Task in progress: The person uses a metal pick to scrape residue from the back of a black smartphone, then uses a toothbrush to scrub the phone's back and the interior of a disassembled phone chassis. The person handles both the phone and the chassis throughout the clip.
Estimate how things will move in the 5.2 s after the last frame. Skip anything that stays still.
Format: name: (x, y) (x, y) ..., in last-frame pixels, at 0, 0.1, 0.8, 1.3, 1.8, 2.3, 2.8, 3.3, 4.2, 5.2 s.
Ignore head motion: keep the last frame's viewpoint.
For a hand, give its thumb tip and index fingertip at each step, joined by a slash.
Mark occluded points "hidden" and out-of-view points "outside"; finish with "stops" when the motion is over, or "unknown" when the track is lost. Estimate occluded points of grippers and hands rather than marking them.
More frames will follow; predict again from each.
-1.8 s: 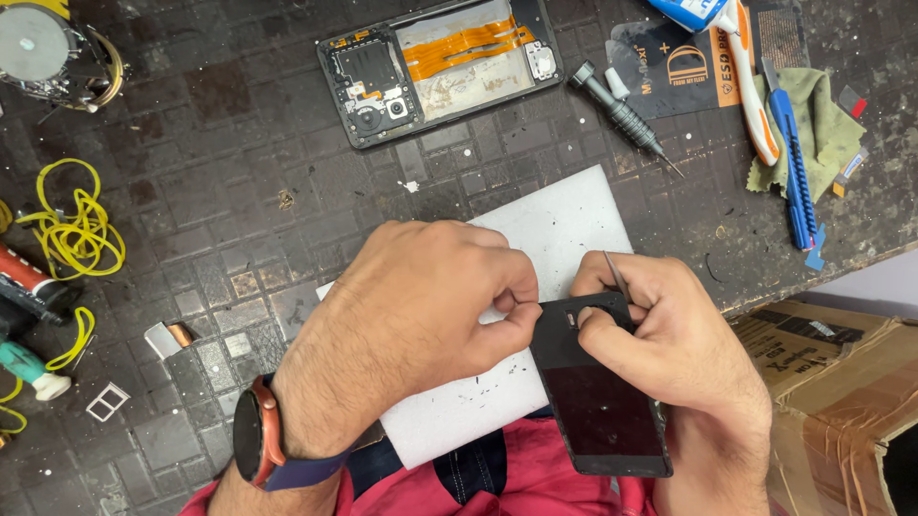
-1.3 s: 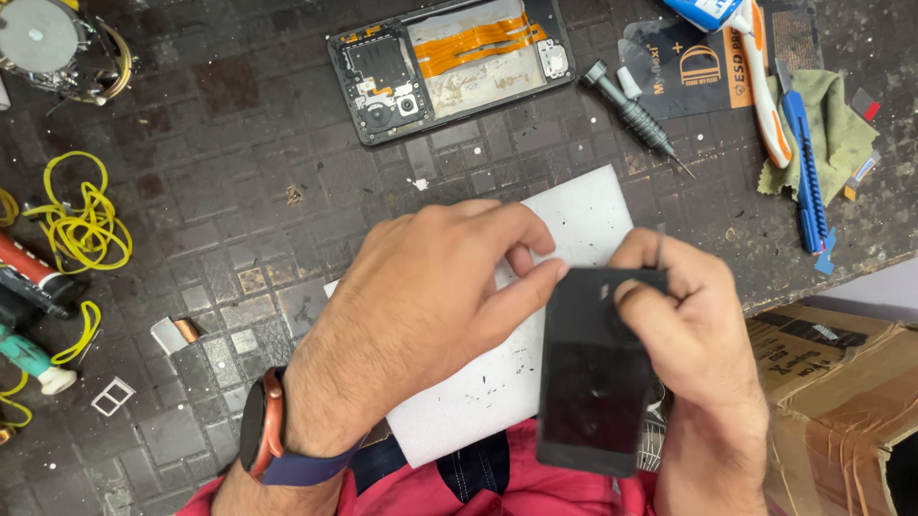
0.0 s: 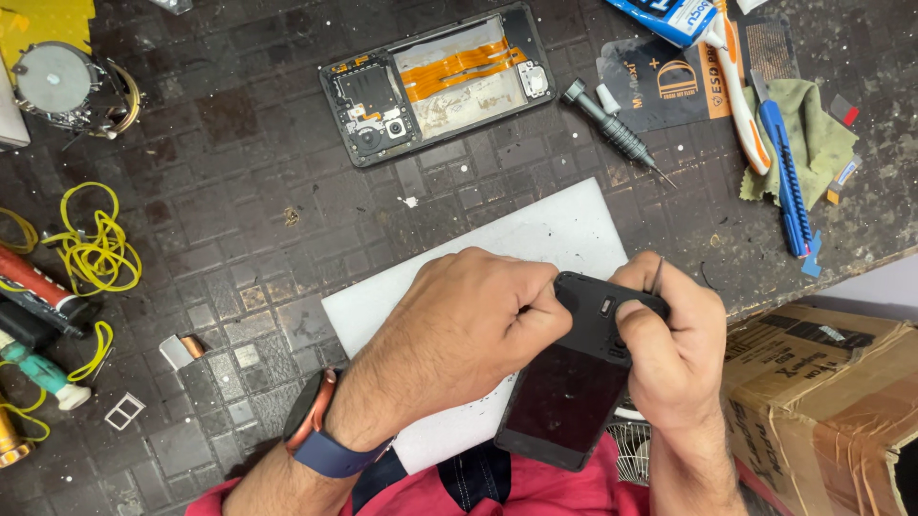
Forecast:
black phone back cover: (577, 371) (577, 368) (585, 356) (585, 353) (588, 353) (596, 317) (560, 212) (578, 214) (531, 202) (565, 255)
thin metal pick (tweezers): (656, 280) (660, 275) (684, 258) (690, 255) (692, 251) (685, 260) (679, 268) (666, 269) (696, 265) (678, 265)
left hand: (560, 309)/(526, 325) (548, 303)/(521, 323) (547, 332)/(527, 336) (527, 353)/(514, 355) (563, 359)/(506, 354) (567, 312)/(529, 305) (535, 238)/(487, 247) (546, 243)/(507, 242) (482, 211)/(493, 206) (528, 257)/(500, 269)
right hand: (636, 312)/(619, 311) (637, 312)/(619, 312) (658, 294)/(635, 296) (663, 290)/(638, 293) (664, 287)/(642, 292) (699, 276)/(645, 259) (612, 289)/(604, 282) (592, 281)/(596, 273) (645, 284)/(636, 285) (630, 277)/(621, 291)

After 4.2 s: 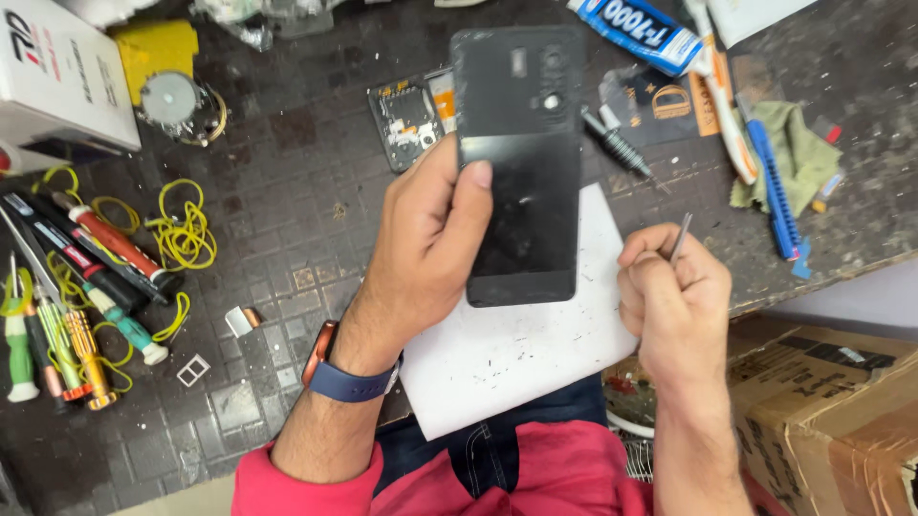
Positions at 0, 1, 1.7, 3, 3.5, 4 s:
black phone back cover: (519, 169) (552, 218) (544, 251) (624, 249) (509, 228) (531, 275)
thin metal pick (tweezers): (678, 244) (669, 239) (679, 236) (721, 214) (706, 213) (694, 208)
left hand: (480, 172)/(492, 176) (521, 219)/(499, 231) (514, 249)/(484, 255) (482, 180)/(584, 178) (491, 222)/(484, 187) (524, 300)/(496, 265)
right hand: (636, 263)/(626, 263) (623, 259)/(615, 272) (636, 247)/(621, 264) (696, 234)/(667, 242) (682, 239)/(666, 237) (672, 240)/(671, 238)

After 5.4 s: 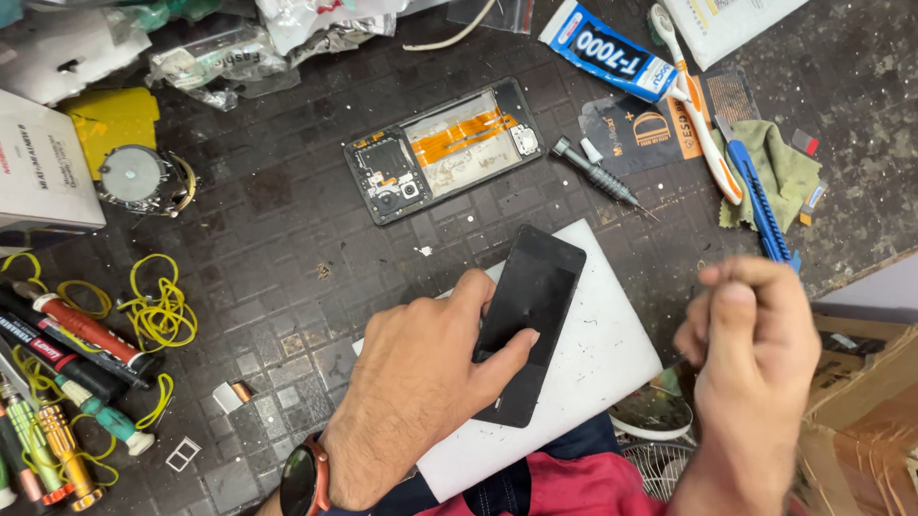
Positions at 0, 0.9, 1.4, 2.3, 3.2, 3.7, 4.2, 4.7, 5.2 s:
black phone back cover: (526, 325) (531, 359) (518, 353) (510, 350) (510, 354) (511, 351) (516, 350) (516, 351) (521, 367)
white and orange toothbrush: (694, 109) (690, 81) (848, 73) (603, 479) (599, 485) (596, 474) (588, 451) (600, 462) (594, 434)
white foam pad: (509, 358) (509, 358) (509, 358) (509, 358) (509, 358) (509, 358) (509, 358) (509, 358) (519, 381)
left hand: (530, 335)/(478, 314) (527, 336)/(477, 378) (518, 334)/(471, 381) (532, 424)/(516, 287) (530, 423)/(513, 295) (525, 418)/(512, 297) (528, 423)/(513, 300) (532, 422)/(525, 258) (535, 441)/(533, 272)
right hand: (738, 280)/(717, 279) (701, 123)/(718, 109) (821, 153)/(834, 121) (627, 510)/(599, 478) (616, 485)/(603, 455) (609, 502)/(593, 472) (608, 509)/(580, 459) (622, 502)/(605, 461) (614, 475)/(586, 415)

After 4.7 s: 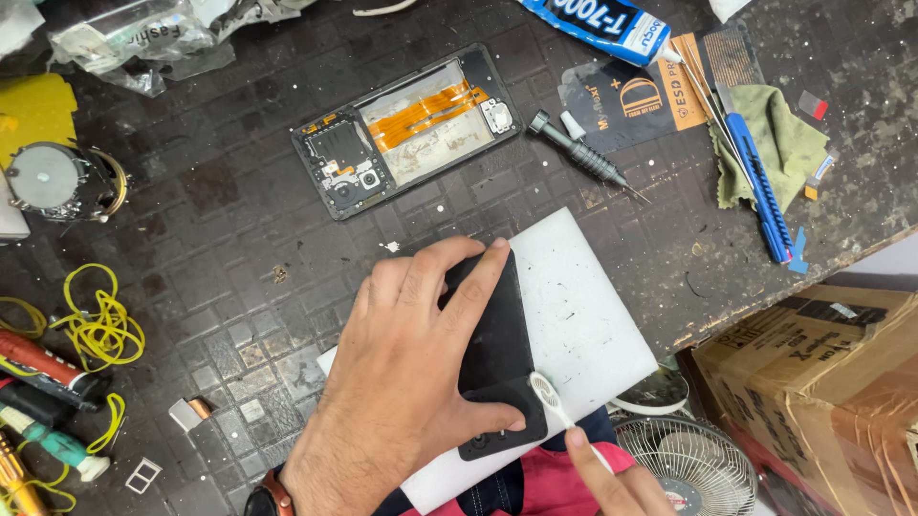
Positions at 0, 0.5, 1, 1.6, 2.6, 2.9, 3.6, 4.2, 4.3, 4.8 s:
black phone back cover: (492, 353) (498, 370) (497, 375) (498, 368) (496, 368) (496, 371) (493, 379) stops
white and orange toothbrush: (585, 441) (579, 419) (576, 422) (566, 376) (616, 403) (593, 378) (571, 363) (564, 341) (556, 343) (566, 355)
white foam pad: (491, 360) (497, 383) (493, 383) (493, 383) (493, 383) (480, 337) (476, 351) stops
left hand: (511, 425)/(500, 248) (514, 446)/(510, 265) (517, 450)/(509, 272) (512, 444)/(502, 266) (517, 440)/(505, 261) (520, 444)/(506, 260) (515, 438)/(486, 282) (514, 438)/(484, 287) (521, 441)/(489, 284) (521, 434)/(487, 279)
right hand: (608, 478)/(590, 439) (599, 455)/(572, 399) (584, 460)/(562, 425) (605, 468)/(590, 405) (561, 465)/(633, 367) (567, 432)/(620, 346) (604, 441)/(576, 360) (601, 438)/(578, 355) (593, 435)/(566, 350) (601, 448)/(575, 364)

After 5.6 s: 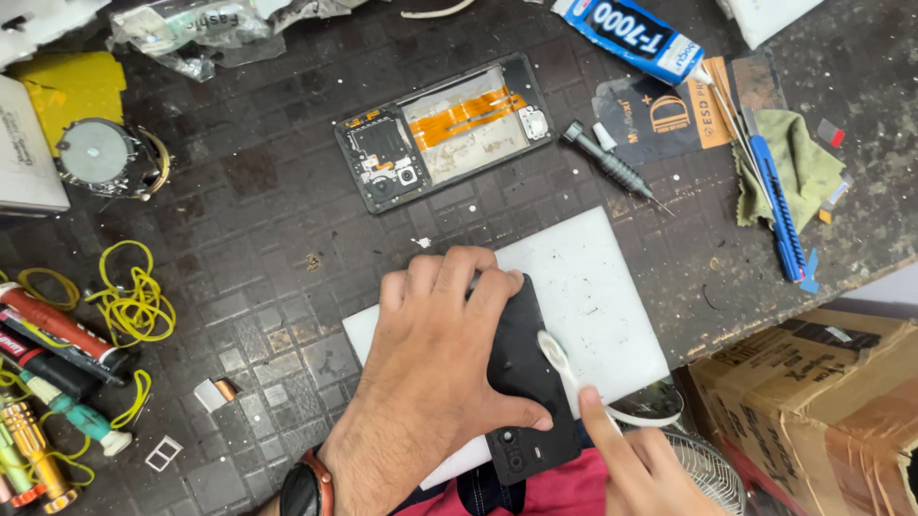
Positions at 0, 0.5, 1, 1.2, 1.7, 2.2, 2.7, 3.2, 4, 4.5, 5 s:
black phone back cover: (524, 377) (523, 376) (523, 374) (526, 372) (516, 372) (525, 371) (524, 373) (525, 371) (526, 373) (544, 369) (539, 392)
white and orange toothbrush: (591, 401) (583, 387) (618, 353) (607, 339) (546, 300) (665, 334) (635, 360) (629, 457) (622, 429) (658, 407) (640, 310)
left hand: (542, 429)/(516, 284) (540, 430)/(516, 283) (539, 427)/(508, 279) (540, 425)/(515, 276) (536, 423)/(513, 286) (541, 429)/(513, 277) (544, 427)/(504, 261) (543, 425)/(511, 267) (544, 423)/(509, 262) (572, 449)/(500, 264) (530, 368)/(504, 294)
right hand: (607, 448)/(579, 396) (616, 457)/(592, 384) (626, 384)/(640, 323) (579, 355)/(607, 322) (546, 318)/(565, 304) (637, 348)/(621, 367) (622, 390)/(625, 344) (589, 453)/(614, 419) (599, 440)/(608, 412) (652, 427)/(649, 409) (638, 331)/(641, 313)

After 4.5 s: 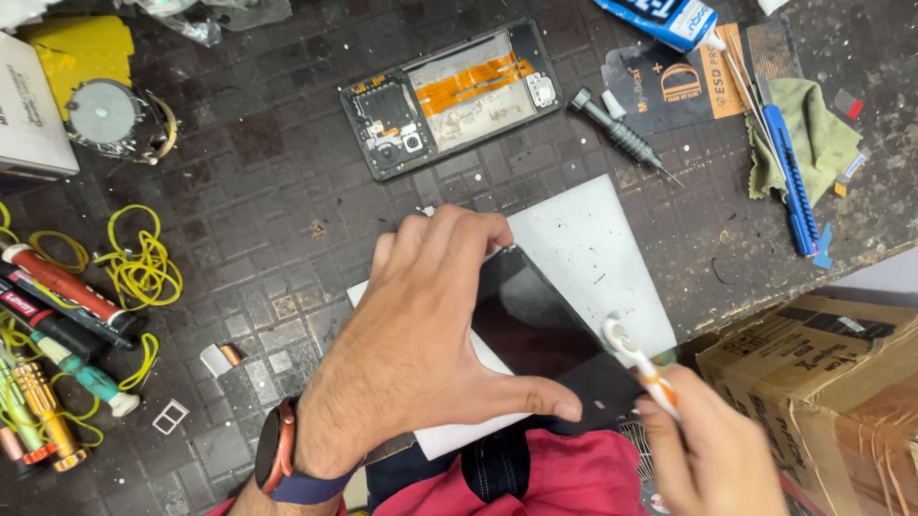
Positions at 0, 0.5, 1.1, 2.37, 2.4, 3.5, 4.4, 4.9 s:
black phone back cover: (542, 341) (537, 363) (538, 334) (530, 342) (531, 342) (531, 342) (531, 345) (555, 317)
white and orange toothbrush: (661, 390) (644, 289) (647, 352) (639, 329) (642, 333) (647, 345) (619, 303) (662, 291)
left hand: (569, 420)/(500, 236) (528, 340)/(503, 266) (542, 344)/(561, 290) (548, 343)/(563, 293) (547, 344)/(563, 294) (547, 344)/(563, 292) (505, 302)/(526, 274) (497, 281)/(518, 218)
right hand: (654, 410)/(652, 392) (641, 310)/(644, 292) (664, 397)/(653, 319) (664, 397)/(655, 315) (666, 401)/(656, 320) (668, 410)/(656, 323) (591, 371)/(605, 288) (606, 347)/(675, 309)

